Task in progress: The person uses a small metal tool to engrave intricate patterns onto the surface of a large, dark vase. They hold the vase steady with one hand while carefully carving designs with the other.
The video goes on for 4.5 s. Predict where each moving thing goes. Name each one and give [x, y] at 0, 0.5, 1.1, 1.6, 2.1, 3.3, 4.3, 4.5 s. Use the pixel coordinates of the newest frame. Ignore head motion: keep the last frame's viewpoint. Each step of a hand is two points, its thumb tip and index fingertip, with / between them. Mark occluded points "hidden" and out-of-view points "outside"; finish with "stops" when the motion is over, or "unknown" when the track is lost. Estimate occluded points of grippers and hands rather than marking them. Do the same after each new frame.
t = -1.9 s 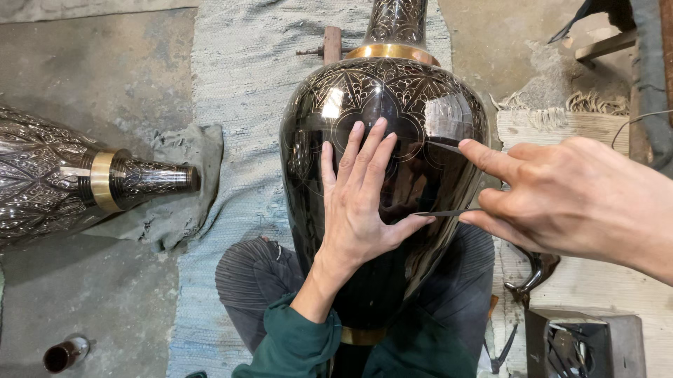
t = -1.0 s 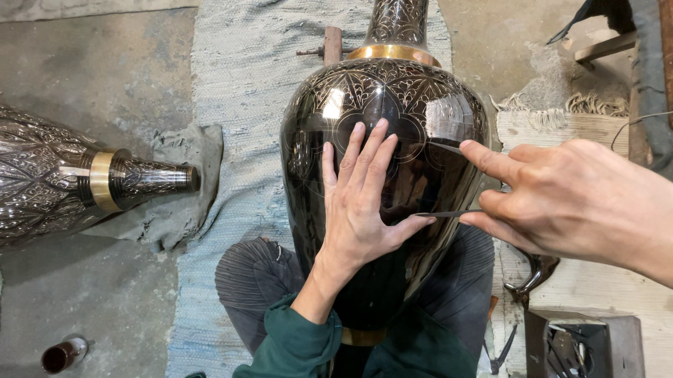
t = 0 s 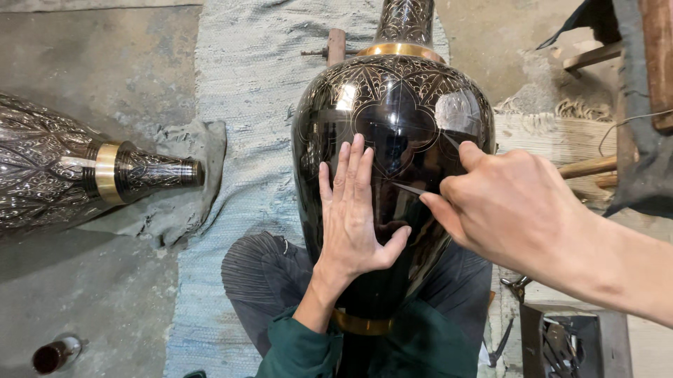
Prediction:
metal divider compass: [454, 181] [455, 181] [470, 128] [477, 127] [454, 154] [475, 174] [495, 168] [494, 167]
left hand: [406, 230]/[364, 147] [405, 231]/[366, 148] [472, 141]/[455, 143] [473, 138]/[468, 122] [363, 157]/[387, 105] [368, 147]/[373, 79] stops
right hand: [425, 200]/[467, 204] [428, 202]/[491, 213] [477, 98]/[484, 97] [447, 51]/[430, 30] [453, 160]/[462, 159] [468, 215]/[484, 183] [493, 199]/[462, 134] [499, 194]/[466, 135]

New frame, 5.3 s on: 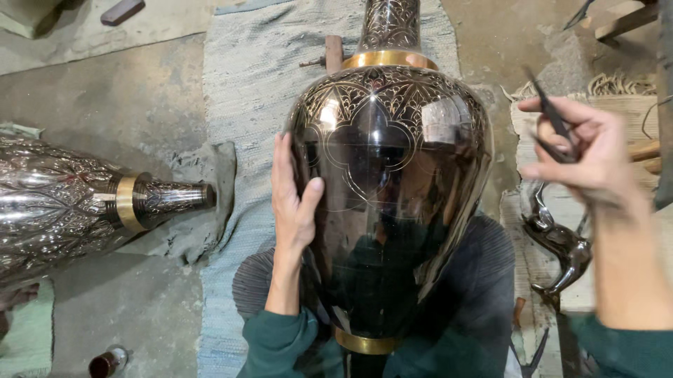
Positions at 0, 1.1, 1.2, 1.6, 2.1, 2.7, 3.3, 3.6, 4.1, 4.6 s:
large dark partly engraved vase with brass bands: [385, 189] [375, 195] [375, 196] [376, 192] [377, 192] [374, 191] [367, 192] [367, 194] [368, 196] [367, 202]
metal divider compass: [559, 134] [539, 174] [535, 172] [528, 167] [528, 166] [524, 166] [456, 197] [451, 198] [454, 199] [443, 167]
left hand: [321, 179]/[283, 135] [364, 204]/[351, 180] [399, 210]/[394, 183] [433, 209]/[446, 158] [433, 209]/[445, 160] [432, 209]/[440, 161] [342, 230]/[325, 175] [344, 231]/[325, 173] [345, 231]/[328, 173] [434, 187]/[426, 167]
right hand: [526, 168]/[525, 110] [510, 188]/[532, 130] [506, 185]/[535, 124] [502, 181]/[521, 117] [503, 181]/[515, 115] [501, 182]/[509, 113] [486, 208]/[450, 187] [473, 214]/[447, 192] [480, 208]/[468, 199] [471, 179]/[463, 149]

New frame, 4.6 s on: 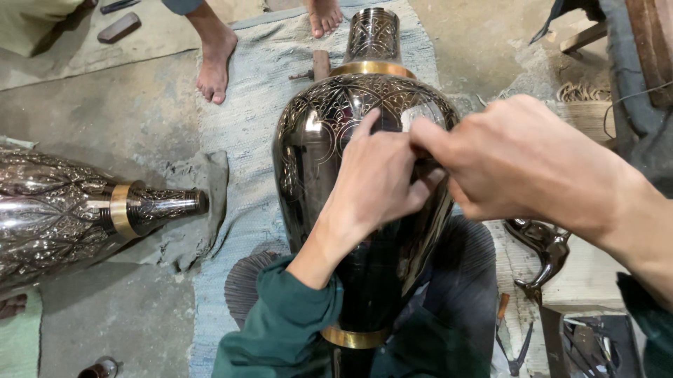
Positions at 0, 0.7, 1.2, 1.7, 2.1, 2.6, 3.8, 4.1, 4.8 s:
large dark partly engraved vase with brass bands: [367, 189] [370, 180] [370, 182] [369, 184] [369, 183] [370, 183] [369, 182] [371, 181] [376, 176]
metal divider compass: [436, 155] [460, 117] [442, 178] [441, 185] [466, 184] [458, 189] [481, 174] stops
left hand: [428, 174]/[421, 156] [454, 130]/[436, 131] [345, 196]/[321, 118] [334, 228]/[291, 166] [332, 229]/[292, 166] [331, 230]/[292, 166] [333, 227]/[289, 164] [356, 221]/[293, 161] [408, 227]/[334, 143]
right hand: [462, 165]/[454, 138] [414, 66]/[403, 29] [412, 196]/[432, 188] [422, 212]/[457, 207] [463, 213]/[484, 186] [446, 213]/[457, 152] [483, 200]/[449, 150] [486, 206]/[451, 150] [491, 199]/[452, 149]

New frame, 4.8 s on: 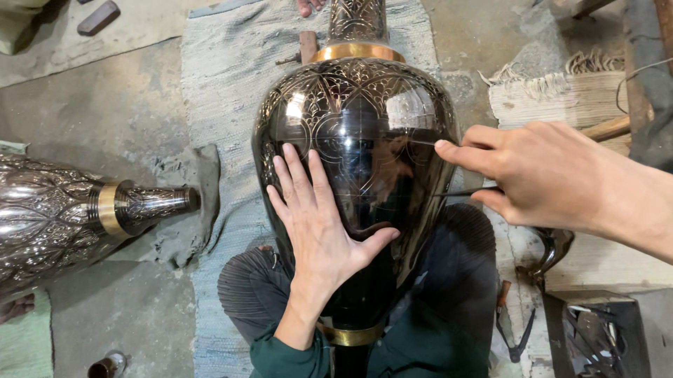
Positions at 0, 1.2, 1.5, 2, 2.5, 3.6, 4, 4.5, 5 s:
large dark partly engraved vase with brass bands: [354, 182] [358, 185] [359, 182] [348, 190] [351, 190] [350, 190] [351, 190] [348, 191] [345, 192]
metal divider compass: [475, 171] [480, 143] [477, 148] [520, 182] [504, 166] [497, 155] [495, 156] [495, 156] [475, 162]
left hand: [394, 232]/[304, 150] [274, 211]/[259, 170] [261, 197]/[293, 184] [311, 215]/[284, 192] [406, 220]/[416, 169] [409, 216]/[420, 150] [410, 217]/[419, 151] unknown
right hand: [484, 198]/[439, 144] [472, 135]/[467, 127] [465, 146]/[464, 128] [490, 203]/[514, 139] [475, 184]/[491, 119] [473, 174]/[479, 103] [474, 177]/[479, 106] [473, 175]/[475, 106] [466, 171]/[437, 126]

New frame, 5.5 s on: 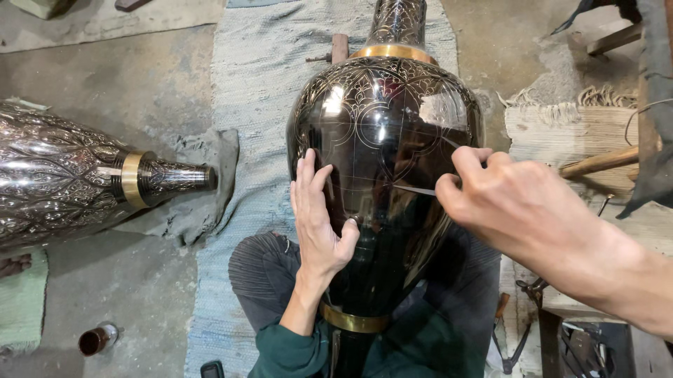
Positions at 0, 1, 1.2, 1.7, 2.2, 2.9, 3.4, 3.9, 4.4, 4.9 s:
metal divider compass: [459, 178] [481, 181] [491, 177] [494, 172] [495, 176] [491, 179] [492, 180] [489, 181] [459, 177] [452, 176]
left hand: [349, 223]/[328, 166] [403, 218]/[367, 147] [425, 216]/[392, 129] [432, 210]/[403, 122] [442, 210]/[401, 119] [438, 208]/[396, 121] unknown
right hand: [486, 180]/[466, 172] [502, 188]/[496, 180] [516, 184]/[515, 176] [526, 179]/[525, 169] [519, 185]/[530, 187] [521, 181]/[517, 185] [526, 182]/[523, 187] [518, 186]/[505, 182] [431, 203]/[478, 201] [421, 196]/[464, 199]

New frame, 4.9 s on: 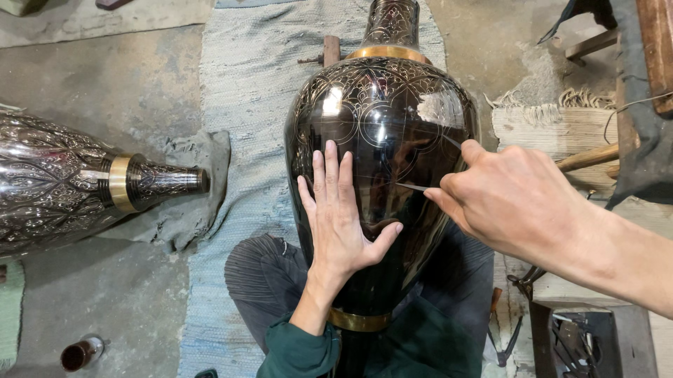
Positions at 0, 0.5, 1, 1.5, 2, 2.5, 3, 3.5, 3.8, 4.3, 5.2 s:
large dark partly engraved vase with brass bands: [380, 174] [380, 175] [380, 175] [385, 171] [392, 165] [392, 165] [392, 171] [391, 173] [390, 173] [383, 175] [385, 173]
metal divider compass: [457, 176] [458, 177] [464, 180] [488, 177] [494, 171] [491, 174] [494, 177] [495, 178] [494, 178] [463, 179] [474, 169]
left hand: [399, 225]/[342, 151] [398, 226]/[342, 153] [398, 225]/[344, 152] [398, 224]/[345, 151] [399, 221]/[344, 149] [416, 219]/[360, 140] [435, 207]/[384, 123] unknown
right hand: [428, 197]/[469, 199] [428, 196]/[468, 203] [436, 202]/[494, 205] [483, 205]/[515, 187] [510, 177]/[524, 165] [495, 201]/[526, 174] [487, 212]/[510, 184] [489, 214]/[515, 187] [485, 214]/[513, 188] [434, 207]/[477, 203] [448, 196]/[493, 193]

